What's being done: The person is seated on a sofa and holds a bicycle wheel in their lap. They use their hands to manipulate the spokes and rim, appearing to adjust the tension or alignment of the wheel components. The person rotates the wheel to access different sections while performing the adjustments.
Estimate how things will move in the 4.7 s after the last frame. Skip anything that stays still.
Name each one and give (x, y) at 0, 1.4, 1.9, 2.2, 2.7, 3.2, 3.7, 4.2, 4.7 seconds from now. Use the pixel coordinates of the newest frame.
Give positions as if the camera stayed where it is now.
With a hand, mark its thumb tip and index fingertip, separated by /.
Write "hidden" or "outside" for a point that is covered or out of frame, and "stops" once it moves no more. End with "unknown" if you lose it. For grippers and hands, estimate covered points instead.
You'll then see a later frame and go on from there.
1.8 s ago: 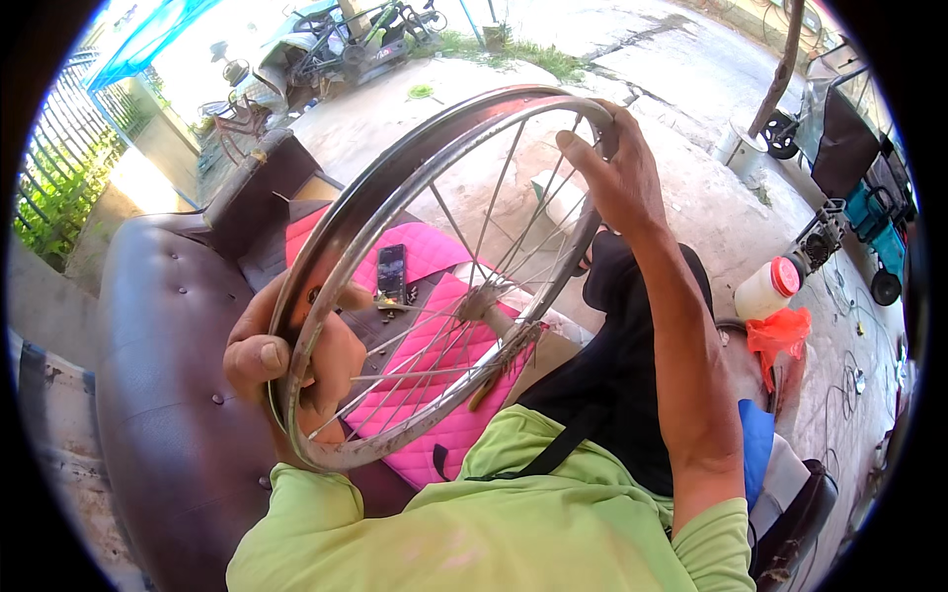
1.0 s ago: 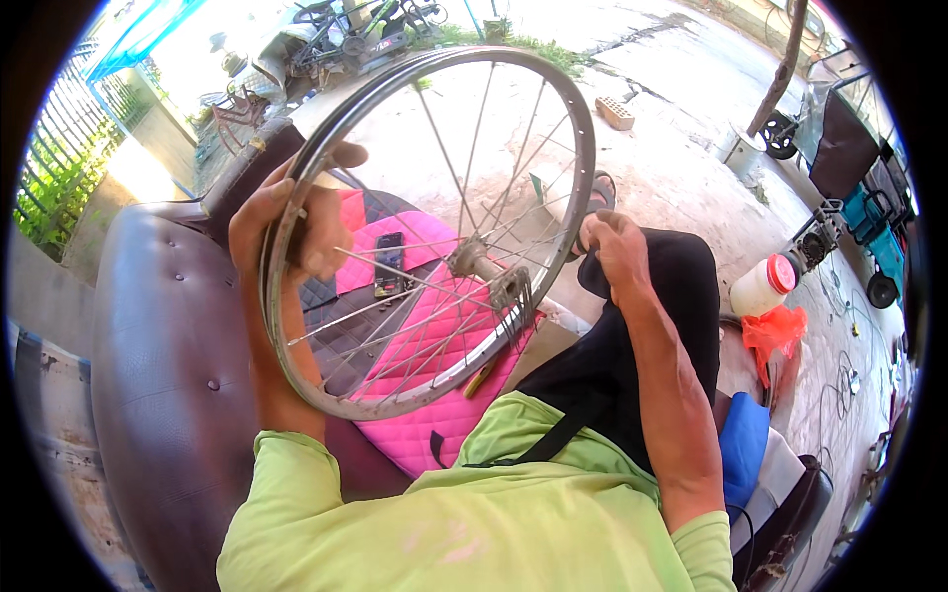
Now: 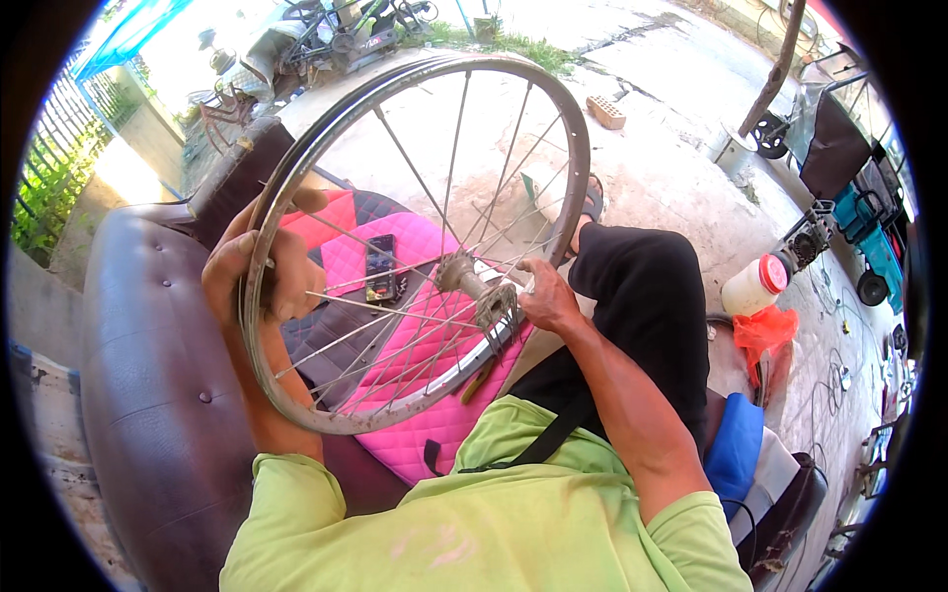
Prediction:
metal spoked bicycle wheel: (430, 252) (464, 227) (462, 230) (461, 224) (489, 232) (502, 236) (518, 242) stops
left hand: (244, 226)/(319, 188) (408, 55)/(479, 79) (402, 73)/(473, 99) (394, 69)/(464, 89) (477, 56)/(525, 85) (525, 46)/(563, 84) (548, 40)/(582, 85) (546, 47)/(580, 99) (559, 71)/(586, 132)
right hand: (524, 291)/(523, 264) (517, 279)/(514, 285) (515, 289)/(505, 293) (521, 293)/(523, 299) (518, 357)/(513, 354) (495, 369)/(495, 365) (505, 335)/(502, 327) (473, 353)/(474, 347) (470, 346)/(483, 351)

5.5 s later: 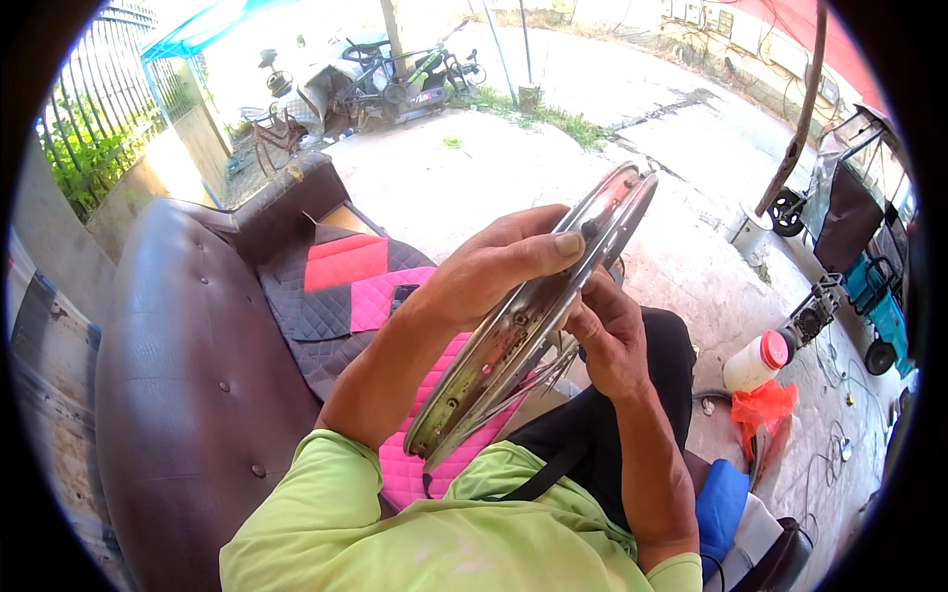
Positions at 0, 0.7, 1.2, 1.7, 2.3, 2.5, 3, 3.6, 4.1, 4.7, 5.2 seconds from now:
metal spoked bicycle wheel: (530, 314) (540, 309) (539, 308) (528, 298) (528, 300) (525, 303) (527, 304) (531, 299) (482, 304) (461, 250) (479, 260)
left hand: (572, 228)/(590, 253) (546, 248)/(569, 246) (506, 261)/(507, 215) (453, 271)/(477, 249) (448, 275)/(469, 250) (462, 270)/(478, 218) (511, 255)/(525, 275) (528, 229)/(568, 280) (466, 112)/(497, 184) (421, 50)/(446, 80) (437, 99)/(449, 113)
right hand: (572, 301)/(556, 288) (535, 322)/(525, 299) (525, 302)/(514, 287) (502, 282)/(493, 278) (495, 284)/(487, 266) (508, 300)/(497, 298) (529, 317)/(519, 321) (546, 308)/(534, 320) (589, 298)/(583, 293) (547, 399)/(523, 388) (523, 381)/(517, 368)

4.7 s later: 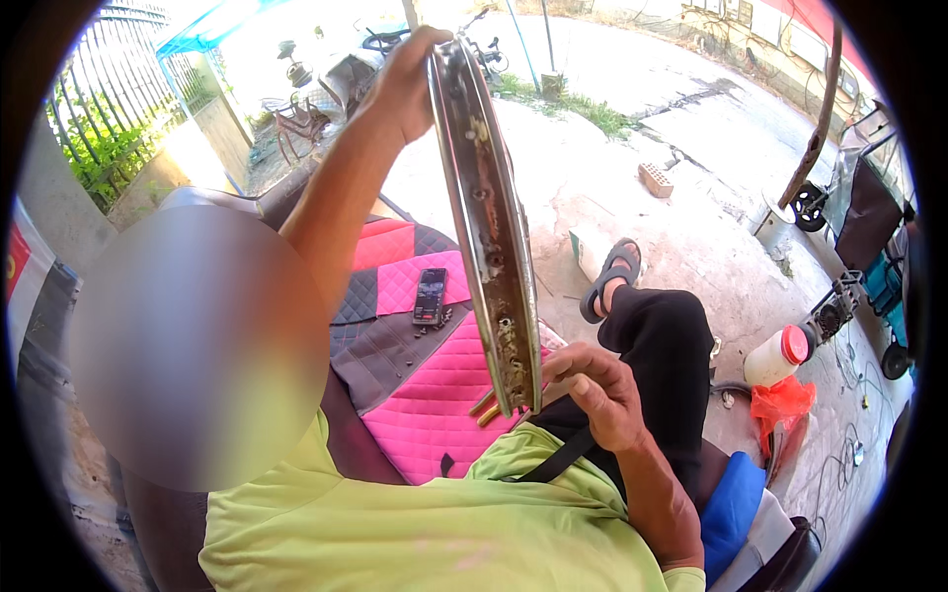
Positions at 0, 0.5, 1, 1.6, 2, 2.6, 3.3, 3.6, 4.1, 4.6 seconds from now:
metal spoked bicycle wheel: (486, 229) (504, 241) (509, 235) (511, 234) (507, 233) (505, 232) (513, 229) (495, 226) (480, 228) (474, 233)
left hand: (442, 35)/(467, 64) (459, 84)/(472, 97) (467, 82)/(482, 95) (460, 79)/(478, 98) (451, 80)/(468, 92) (448, 79)/(467, 93) (444, 76)/(462, 97) (429, 75)/(454, 92) (411, 78)/(436, 98) (415, 77)/(439, 100)
right hand: (571, 380)/(547, 369) (547, 363)/(542, 350) (556, 339)/(541, 343) (562, 338)/(549, 338) (554, 368)/(550, 359) (554, 361)/(554, 352) (566, 347)/(558, 340) (555, 360)/(549, 351) (536, 368)/(534, 353) (522, 375)/(520, 368)

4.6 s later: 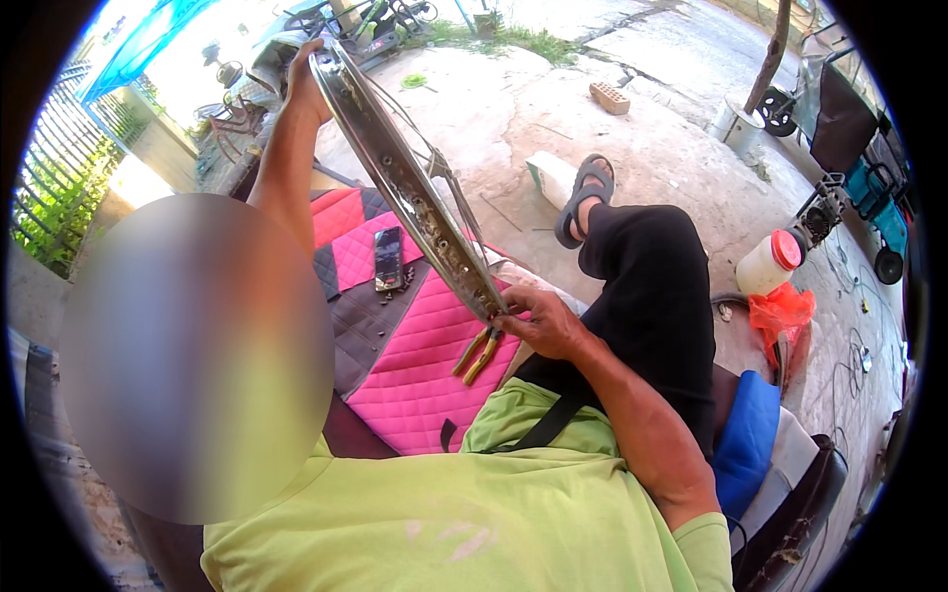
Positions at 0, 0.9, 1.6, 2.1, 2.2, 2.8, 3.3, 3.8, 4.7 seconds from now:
metal spoked bicycle wheel: (410, 181) (397, 206) (391, 211) (389, 212) (386, 212) (384, 218) (374, 222) (380, 252) (376, 258)
left hand: (318, 37)/(350, 53) (297, 96)/(310, 98) (293, 107)/(304, 108) (293, 109)/(305, 111) (293, 111)/(306, 114) (285, 108)/(307, 117) (282, 116)/(299, 123) (299, 159)/(312, 164) (298, 169)/(309, 173)
right hand: (498, 323)/(494, 316) (508, 320)/(502, 306) (515, 341)/(509, 316) (510, 341)/(507, 318) (508, 340)/(506, 317) (518, 332)/(512, 316) (506, 332)/(500, 317) (515, 362)/(504, 339) (509, 360)/(502, 344)

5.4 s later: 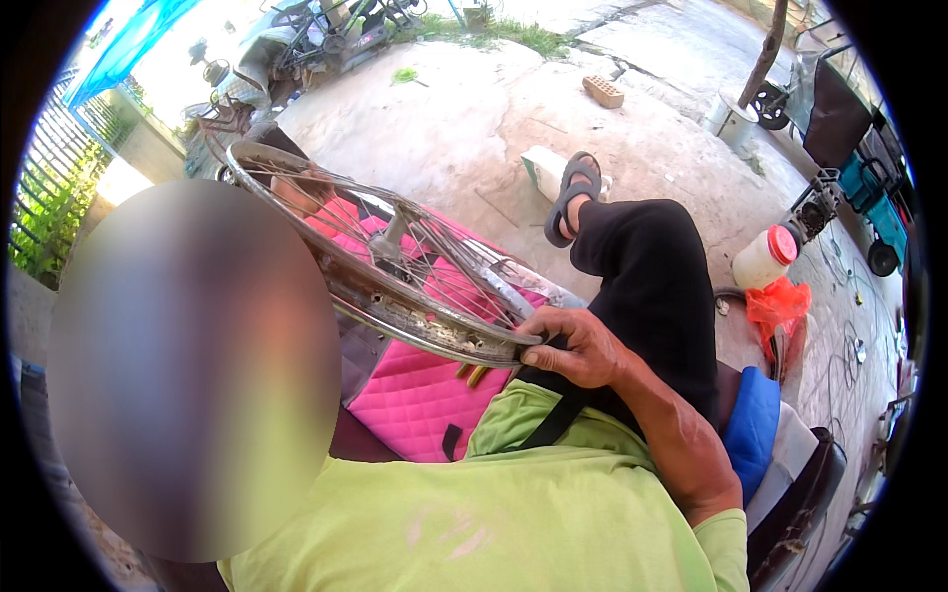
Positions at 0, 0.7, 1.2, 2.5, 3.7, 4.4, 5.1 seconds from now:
metal spoked bicycle wheel: (382, 253) (379, 258) (353, 296) (398, 251) (410, 242) (411, 231) (453, 219)
left hand: (293, 166)/(303, 170) (292, 176)/(301, 180) (289, 181)/(292, 183) (327, 183)/(339, 179) (326, 165)/(345, 157) (312, 102)/(333, 102) (403, 67)/(428, 144)
right hand: (524, 358)/(518, 343) (527, 347)/(521, 332) (528, 371)/(513, 333) (559, 361)/(544, 355) (568, 359)/(559, 348) (526, 390)/(514, 364) (526, 277)/(519, 245)

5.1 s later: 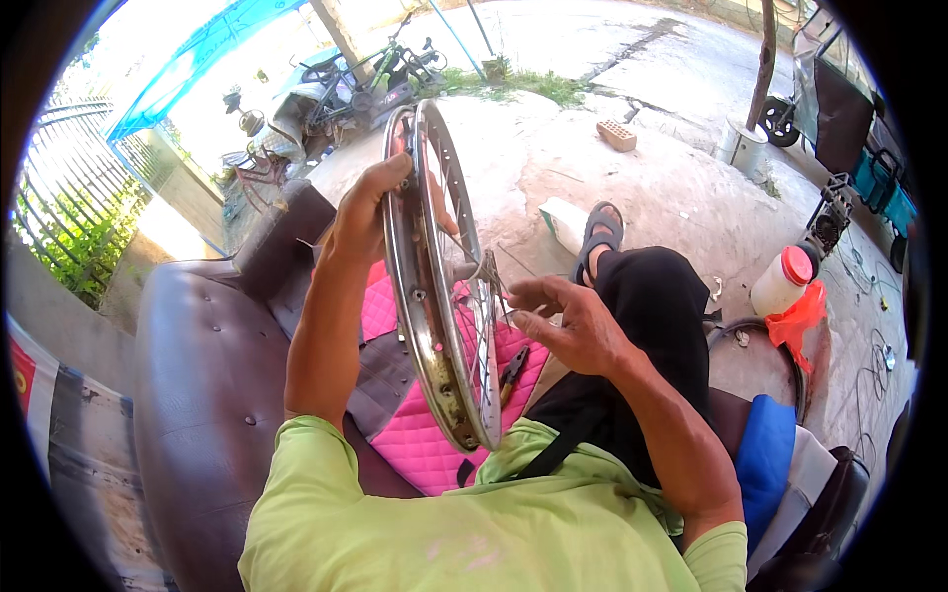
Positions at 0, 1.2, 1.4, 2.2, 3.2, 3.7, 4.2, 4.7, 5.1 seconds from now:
metal spoked bicycle wheel: (444, 275) (489, 318) (479, 316) (481, 321) (454, 331) (458, 331) (458, 333) (465, 333) (458, 331)
left hand: (396, 153)/(423, 214) (507, 191)/(480, 235) (486, 170)/(473, 212) (503, 176)/(483, 225) (482, 187)/(481, 235) (485, 195)/(488, 241) (485, 195)/(491, 242) (495, 198)/(499, 243) (483, 191)/(504, 234)
right hand: (516, 322)/(514, 295) (541, 270)/(516, 292) (529, 259)/(504, 279) (531, 292)/(509, 300) (496, 306)/(470, 288) (498, 311)/(471, 296) (497, 316)/(471, 304) (500, 320)/(478, 310) (492, 315)/(464, 290)

